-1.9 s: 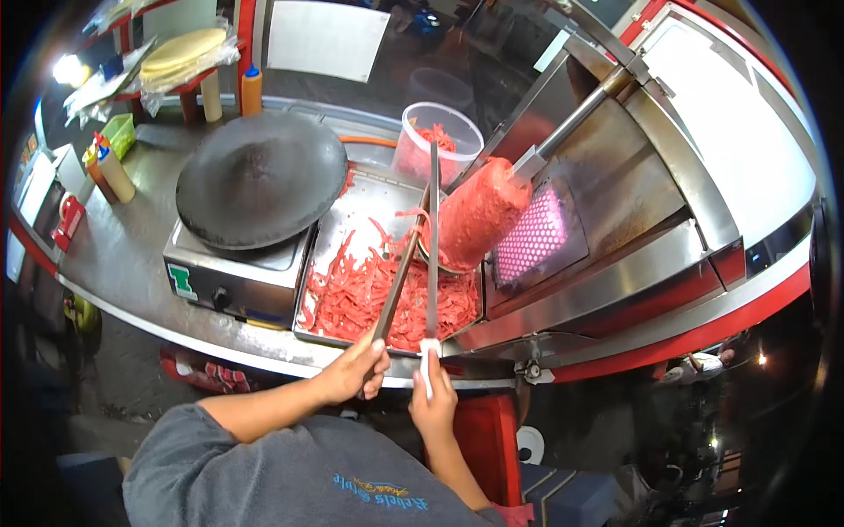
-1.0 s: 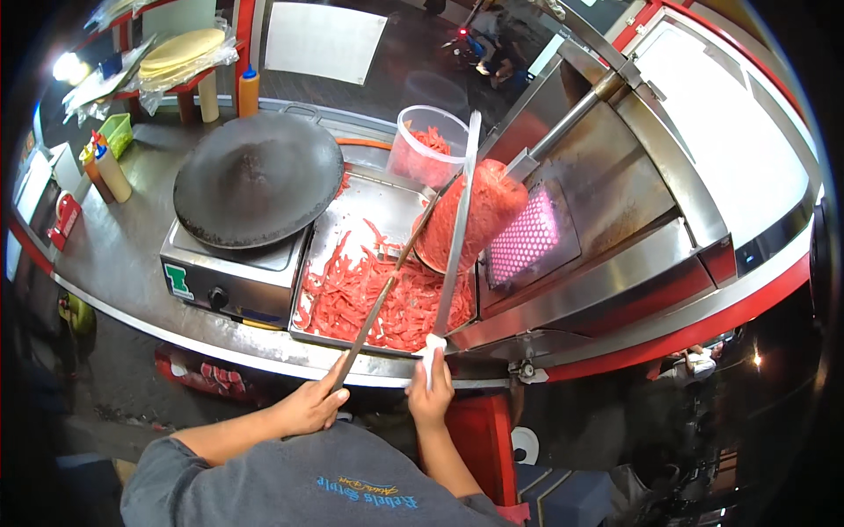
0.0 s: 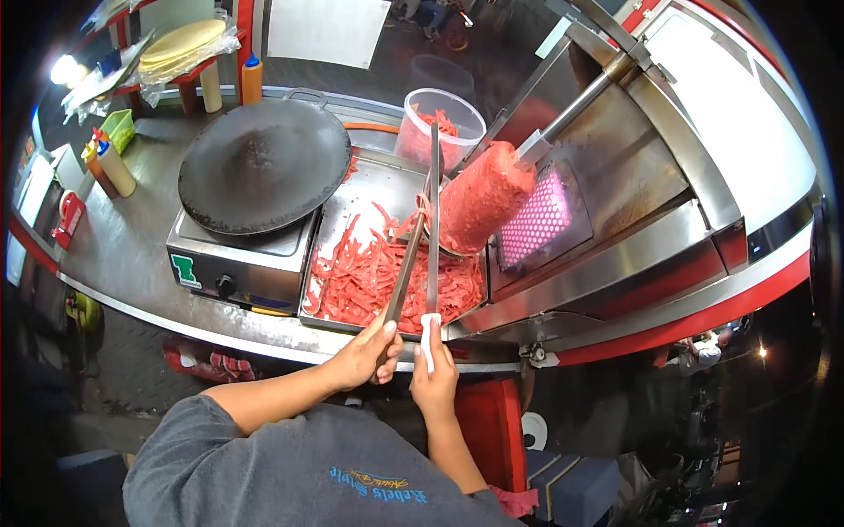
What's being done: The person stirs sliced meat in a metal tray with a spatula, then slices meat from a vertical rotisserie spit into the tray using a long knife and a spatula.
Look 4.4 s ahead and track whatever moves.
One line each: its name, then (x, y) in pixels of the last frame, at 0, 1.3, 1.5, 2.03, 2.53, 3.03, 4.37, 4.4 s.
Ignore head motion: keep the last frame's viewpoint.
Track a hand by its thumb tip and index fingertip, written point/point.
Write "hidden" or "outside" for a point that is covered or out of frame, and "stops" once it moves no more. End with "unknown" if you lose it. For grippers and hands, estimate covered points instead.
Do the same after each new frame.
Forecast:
long knife with white handle: (434, 246) (445, 241) (441, 297) (419, 286) (467, 264) (456, 253) (473, 243) (474, 233)
left hand: (392, 324)/(403, 305) (380, 358)/(373, 312) (387, 341)/(384, 304) (359, 343)/(374, 326) (352, 378)/(351, 339) (374, 365)/(368, 321) (355, 378)/(354, 337) (357, 378)/(356, 337)
right hand: (420, 347)/(437, 318) (424, 352)/(439, 329) (420, 407)/(435, 387) (404, 396)/(422, 368) (427, 378)/(446, 361) (426, 367)/(441, 348) (430, 368)/(449, 348) (433, 355)/(452, 334)

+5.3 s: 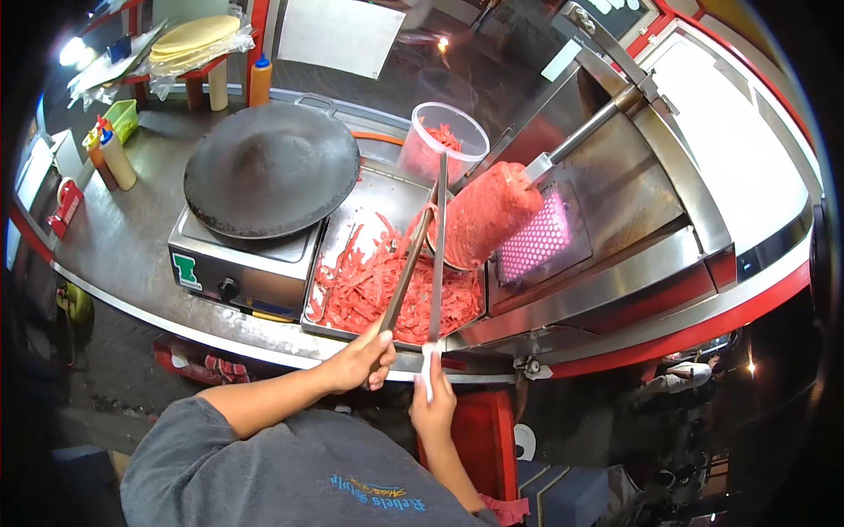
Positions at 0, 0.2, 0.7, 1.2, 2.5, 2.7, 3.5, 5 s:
long knife with white handle: (438, 274) (423, 283) (459, 296) (442, 306) (467, 284) (469, 250) (450, 300) (471, 239)
long metal spatula: (405, 278) (400, 279) (390, 288) (404, 274) (391, 281) (391, 281) (408, 268) (396, 281)
left hand: (389, 335)/(400, 317) (374, 331)/(392, 331) (348, 388)/(347, 347) (371, 372)/(365, 329) (345, 378)/(346, 337) (347, 386)/(346, 345) (370, 369)/(364, 323) (353, 383)/(352, 342)
right hand: (422, 374)/(438, 351) (398, 392)/(422, 360) (415, 403)/(432, 387) (413, 410)/(431, 395) (419, 393)/(443, 376) (421, 373)/(447, 352) (414, 404)/(430, 388) (424, 357)/(442, 339)

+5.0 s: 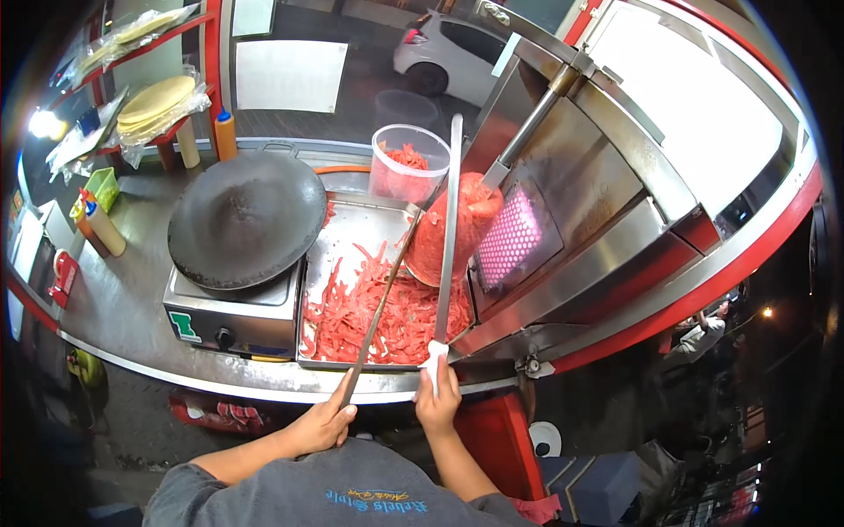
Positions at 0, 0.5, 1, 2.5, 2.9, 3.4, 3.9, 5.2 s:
long knife with white handle: (448, 253) (440, 256) (427, 283) (438, 322) (431, 326) (409, 320) (453, 301) (425, 337)
long metal spatula: (381, 307) (384, 300) (389, 295) (384, 303) (389, 294) (381, 295) (377, 308) (389, 291)
left hand: (356, 410)/(350, 371) (363, 397)/(353, 356) (379, 375)/(366, 336) (363, 395)/(357, 355) (376, 378)/(364, 338) (356, 363)/(372, 360) (346, 410)/(343, 371) (379, 364)/(377, 331)
right hand: (423, 375)/(437, 355) (423, 371)/(436, 351) (420, 395)/(433, 371) (421, 424)/(434, 409) (421, 429)/(432, 411) (404, 427)/(419, 398) (420, 411)/(438, 393) (420, 434)/(433, 413)

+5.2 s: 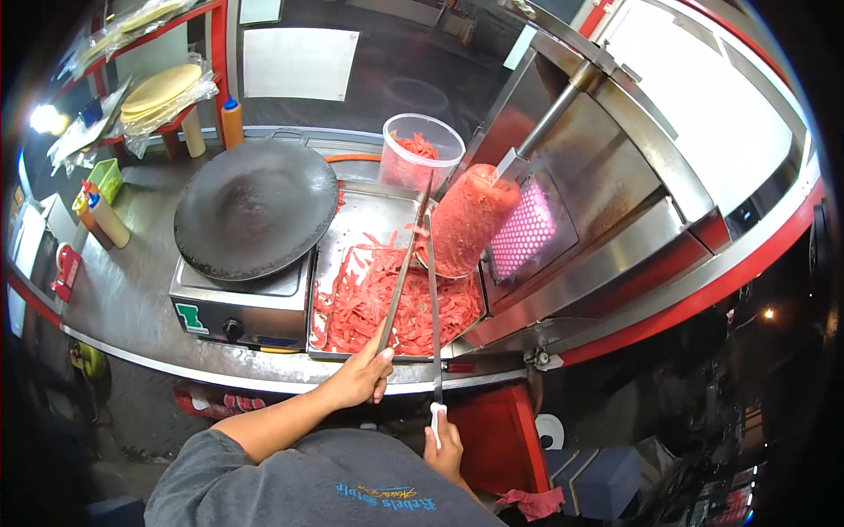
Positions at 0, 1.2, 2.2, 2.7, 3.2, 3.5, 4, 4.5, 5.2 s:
long knife with white handle: (435, 327) (456, 250) (430, 300) (464, 297) (454, 307) (448, 282) (441, 311) (417, 312) (465, 254)
long metal spatula: (401, 281) (390, 294) (398, 281) (386, 300) (397, 290) (397, 293) (400, 286) (389, 290) (391, 298)
left hand: (391, 354)/(388, 321) (367, 394)/(361, 352) (386, 346)/(392, 325) (355, 404)/(352, 364) (371, 393)/(365, 352) (377, 383)/(370, 342) (388, 355)/(385, 321) (362, 354)/(381, 348) (364, 400)/(360, 362)
right hand: (430, 424)/(443, 403) (428, 368)/(445, 347) (423, 407)/(437, 380) (439, 402)/(453, 386) (428, 410)/(445, 393) (431, 393)/(446, 373) (436, 417)/(448, 394) (414, 423)/(428, 392) (436, 372)/(455, 349)

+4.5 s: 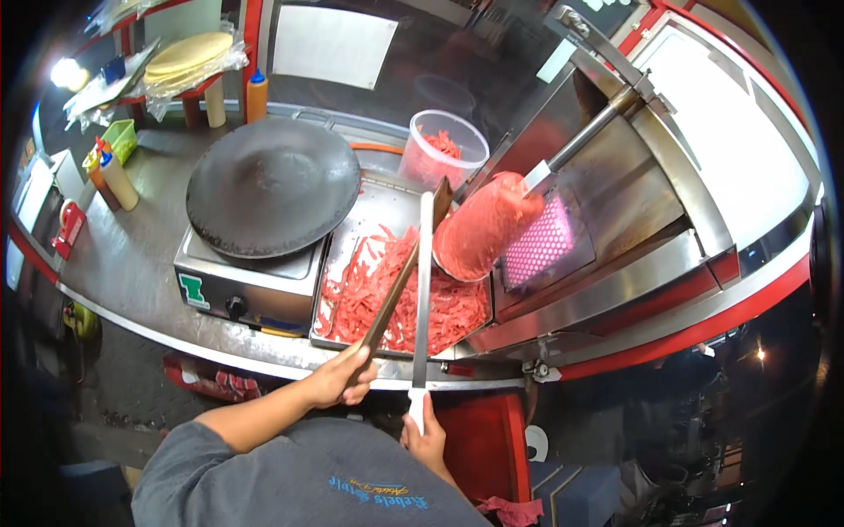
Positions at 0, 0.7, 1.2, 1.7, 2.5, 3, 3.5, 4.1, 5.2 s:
long knife with white handle: (422, 311) (478, 259) (458, 289) (446, 317) (478, 255) (458, 294) (440, 322) (428, 295) (450, 306)
long metal spatula: (400, 286) (399, 294) (407, 289) (414, 275) (392, 294) (401, 289) (410, 276) (411, 277) (399, 287)
left hand: (365, 347)/(383, 344) (360, 393)/(360, 355) (378, 380)/(375, 337) (389, 356)/(392, 324) (349, 392)/(350, 354) (362, 386)/(364, 345) (377, 369)/(373, 328) (384, 319)/(390, 346) (361, 380)/(361, 339)
right hand: (405, 422)/(423, 392) (434, 373)/(456, 353) (429, 395)/(445, 377) (423, 420)/(440, 401) (434, 370)/(456, 352) (423, 399)/(441, 383) (420, 416)/(437, 399) (411, 399)/(432, 369) (416, 408)/(435, 392)

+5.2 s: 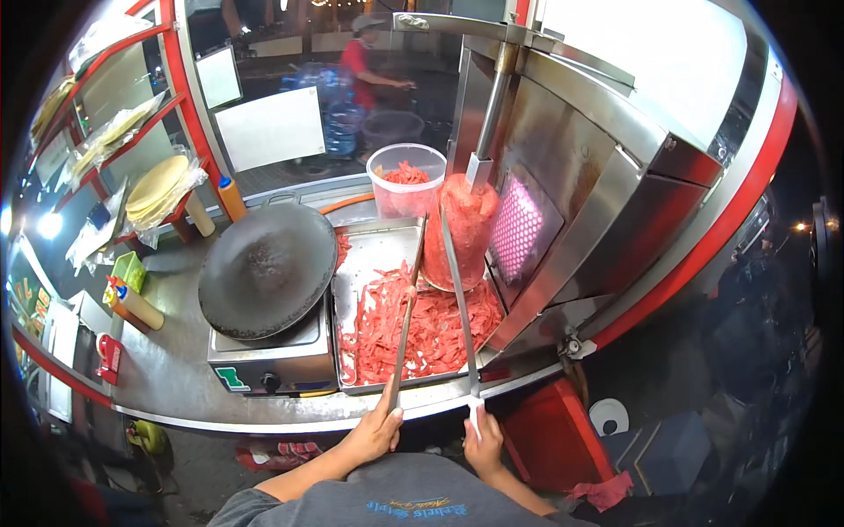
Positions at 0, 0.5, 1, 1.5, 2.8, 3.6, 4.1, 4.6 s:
long knife with white handle: (464, 319) (461, 331) (450, 332) (442, 291) (455, 303) (442, 330) (481, 288) (464, 276)
long metal spatula: (407, 319) (411, 311) (413, 303) (397, 322) (415, 316) (405, 317) (414, 309) (414, 315)
left hand: (401, 413)/(390, 377) (412, 399)/(398, 363) (407, 365)/(420, 362) (387, 415)/(387, 386) (415, 401)/(404, 367) (396, 392)/(407, 372) (402, 421)/(393, 386) (407, 421)/(395, 386)
right hand: (466, 423)/(477, 402) (472, 427)/(481, 406) (468, 434)/(476, 407) (455, 402)/(467, 375) (468, 407)/(477, 382) (462, 436)/(470, 404) (475, 404)/(490, 379) (468, 393)/(478, 368)

